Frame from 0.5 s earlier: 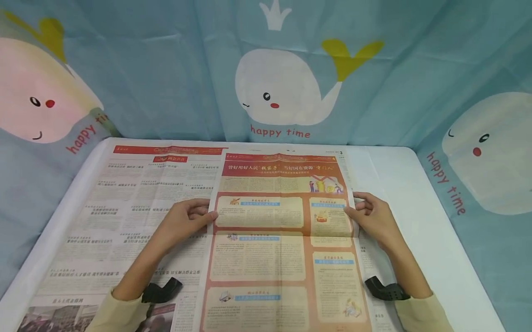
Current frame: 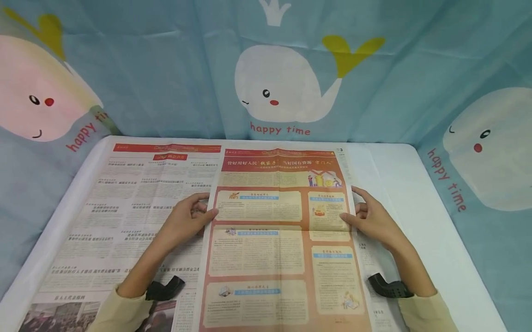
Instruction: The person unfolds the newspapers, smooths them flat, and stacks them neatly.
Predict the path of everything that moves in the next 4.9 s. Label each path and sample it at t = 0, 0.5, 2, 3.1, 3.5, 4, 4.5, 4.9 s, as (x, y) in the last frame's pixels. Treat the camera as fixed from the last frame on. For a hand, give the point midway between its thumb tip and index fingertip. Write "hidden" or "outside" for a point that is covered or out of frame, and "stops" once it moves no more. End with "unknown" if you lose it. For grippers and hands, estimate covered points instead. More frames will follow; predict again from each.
left hand: (208, 204) (206, 209) (205, 213) (209, 230) (212, 229) (222, 229) (225, 229) (227, 229)
right hand: (343, 200) (342, 201) (225, 221) (211, 230) (211, 231) (214, 235) (213, 236) (218, 230)

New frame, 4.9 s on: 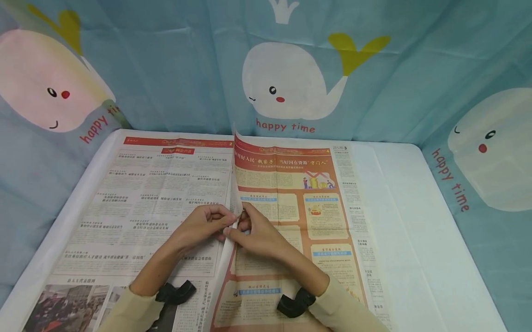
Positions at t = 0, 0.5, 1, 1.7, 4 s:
newspaper with orange and red back page: (288, 231) (287, 230) (277, 231) (268, 231) (258, 232)
left hand: (230, 221) (230, 221) (219, 218) (198, 213) (99, 210)
right hand: (221, 222) (232, 214) (236, 220) (298, 206) (401, 202)

